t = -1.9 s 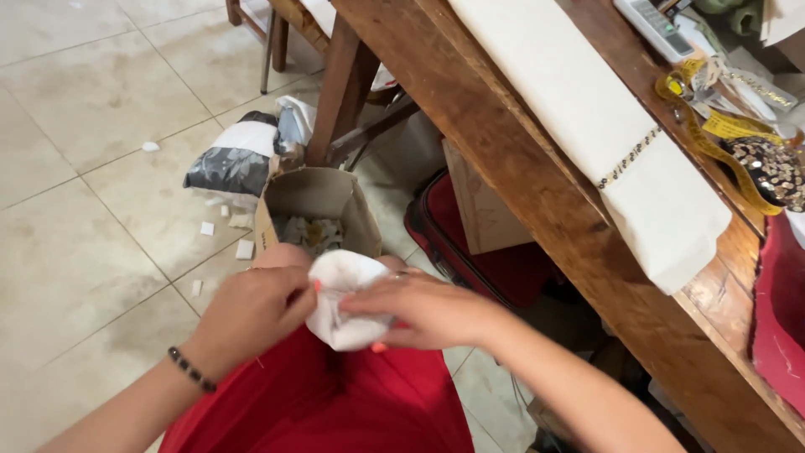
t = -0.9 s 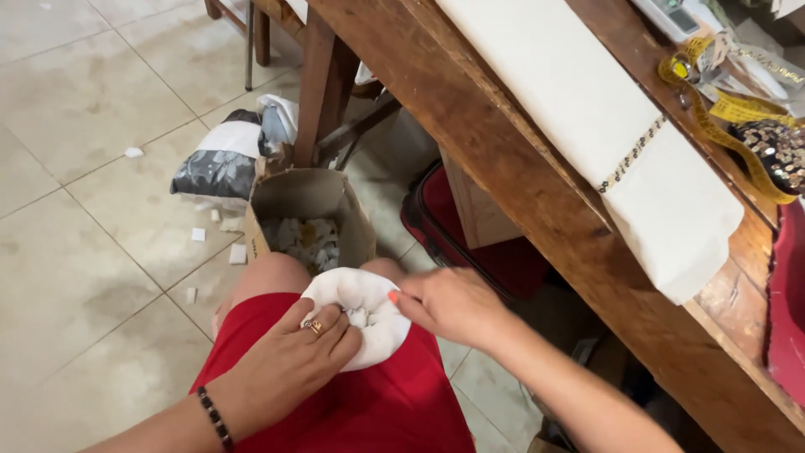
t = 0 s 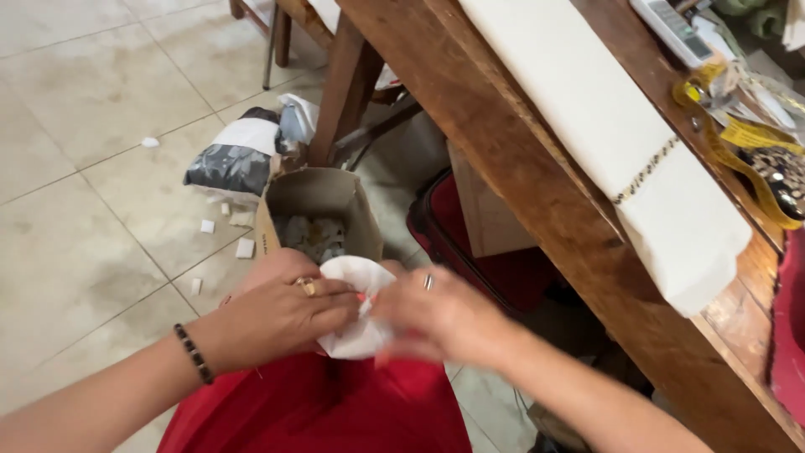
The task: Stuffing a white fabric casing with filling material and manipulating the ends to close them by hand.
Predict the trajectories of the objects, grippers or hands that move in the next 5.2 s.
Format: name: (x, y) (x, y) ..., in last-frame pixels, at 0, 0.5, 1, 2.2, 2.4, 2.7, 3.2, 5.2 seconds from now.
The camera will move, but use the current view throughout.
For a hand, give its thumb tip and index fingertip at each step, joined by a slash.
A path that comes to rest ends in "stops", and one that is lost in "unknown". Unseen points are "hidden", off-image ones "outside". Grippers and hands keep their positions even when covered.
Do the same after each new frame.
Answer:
white stuffed fabric casing: (356, 306) (348, 310) (358, 312) (345, 321) (340, 311) (352, 308) (350, 309) hidden
left hand: (334, 331)/(355, 316) (324, 318)/(319, 321) (324, 347)/(349, 330) (336, 301)/(305, 308) (345, 286)/(316, 297) (336, 274)/(312, 292) (321, 340)/(329, 343) unknown
right hand: (375, 355)/(370, 307) (368, 335)/(358, 337) (384, 327)/(362, 319) (364, 330)/(345, 325) (352, 334)/(343, 321) (389, 349)/(354, 318) (378, 318)/(359, 317) unknown

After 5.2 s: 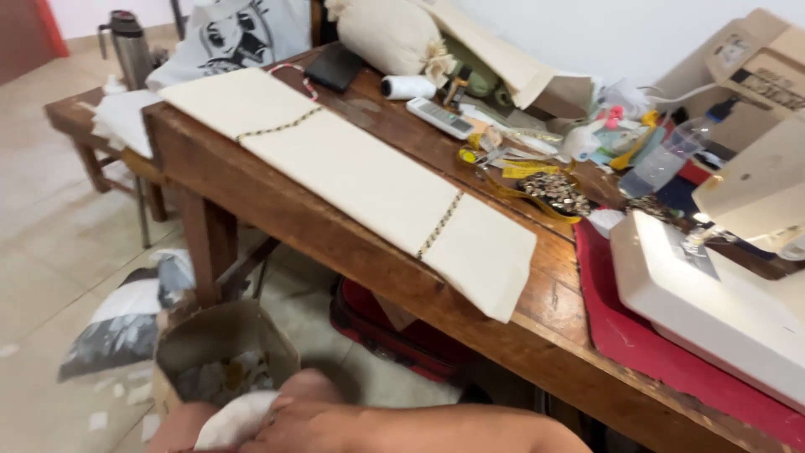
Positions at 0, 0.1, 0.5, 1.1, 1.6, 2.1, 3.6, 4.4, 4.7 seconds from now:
white stuffed fabric casing: hidden (246, 440) (267, 423) (205, 374) (335, 381) (297, 419) (259, 447) (250, 430) (247, 439)

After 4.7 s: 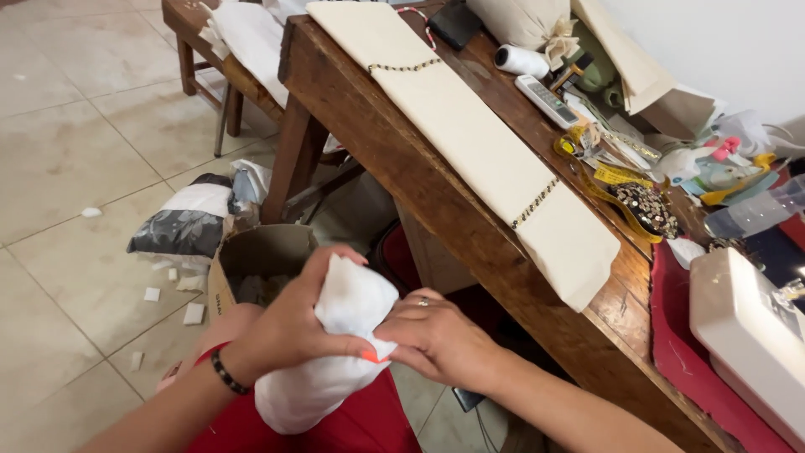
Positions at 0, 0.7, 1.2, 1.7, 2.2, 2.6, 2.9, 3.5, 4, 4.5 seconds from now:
white stuffed fabric casing: (330, 346) (334, 344) (350, 348) (345, 342) (351, 337) (353, 354) (349, 359) (345, 349) (344, 337) (344, 346)
left hand: (373, 353)/(358, 264) (377, 341)/(361, 254) (389, 368)/(384, 271) (374, 338)/(370, 248) (362, 330)/(335, 242) (367, 338)/(353, 301) (359, 400)/(343, 324) (361, 393)/(364, 318) (345, 351)/(350, 284) (348, 358)/(329, 322)
right hand: (381, 356)/(375, 343) (380, 371)/(364, 323) (396, 346)/(383, 280) (407, 322)/(381, 268) (384, 306)/(374, 277) (374, 295)/(368, 284) (368, 299)/(368, 304) (372, 378)/(374, 336) (383, 379)/(382, 310) (384, 389)/(388, 307)

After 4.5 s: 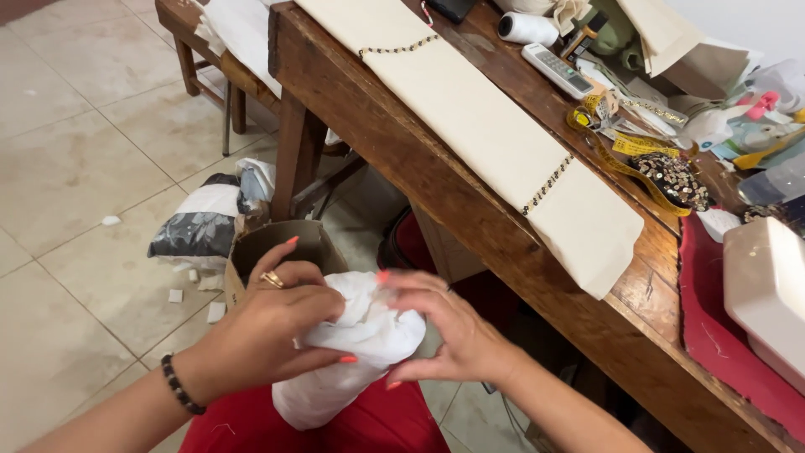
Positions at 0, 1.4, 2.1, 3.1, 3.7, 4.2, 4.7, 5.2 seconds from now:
white stuffed fabric casing: (346, 346) (327, 353) (327, 346) (326, 354) (329, 355) (327, 344) (338, 346) (329, 342)
left hand: (351, 358)/(329, 323) (323, 350)/(308, 318) (334, 373)/(327, 362) (282, 355)/(315, 354) (313, 363)/(287, 334) (312, 345)/(301, 293) (331, 344)/(314, 297) (335, 339)/(315, 298)
right hand: (391, 388)/(389, 304) (345, 334)/(337, 303) (339, 328)/(331, 314) (348, 370)/(371, 354) (356, 348)/(365, 317) (326, 344)/(346, 315) (380, 334)/(382, 310) (334, 340)/(355, 318)

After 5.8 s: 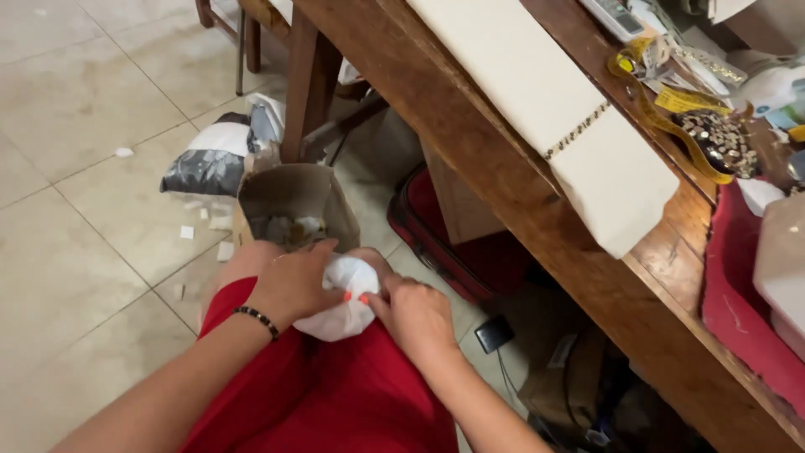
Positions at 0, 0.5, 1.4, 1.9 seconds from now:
left hand: (343, 293)/(332, 244) (342, 290)/(335, 251) (360, 321)/(349, 250) (336, 340)/(328, 255)
right hand: (368, 301)/(388, 301) (359, 299)/(363, 308) (343, 312)/(336, 303) (369, 342)/(339, 298)

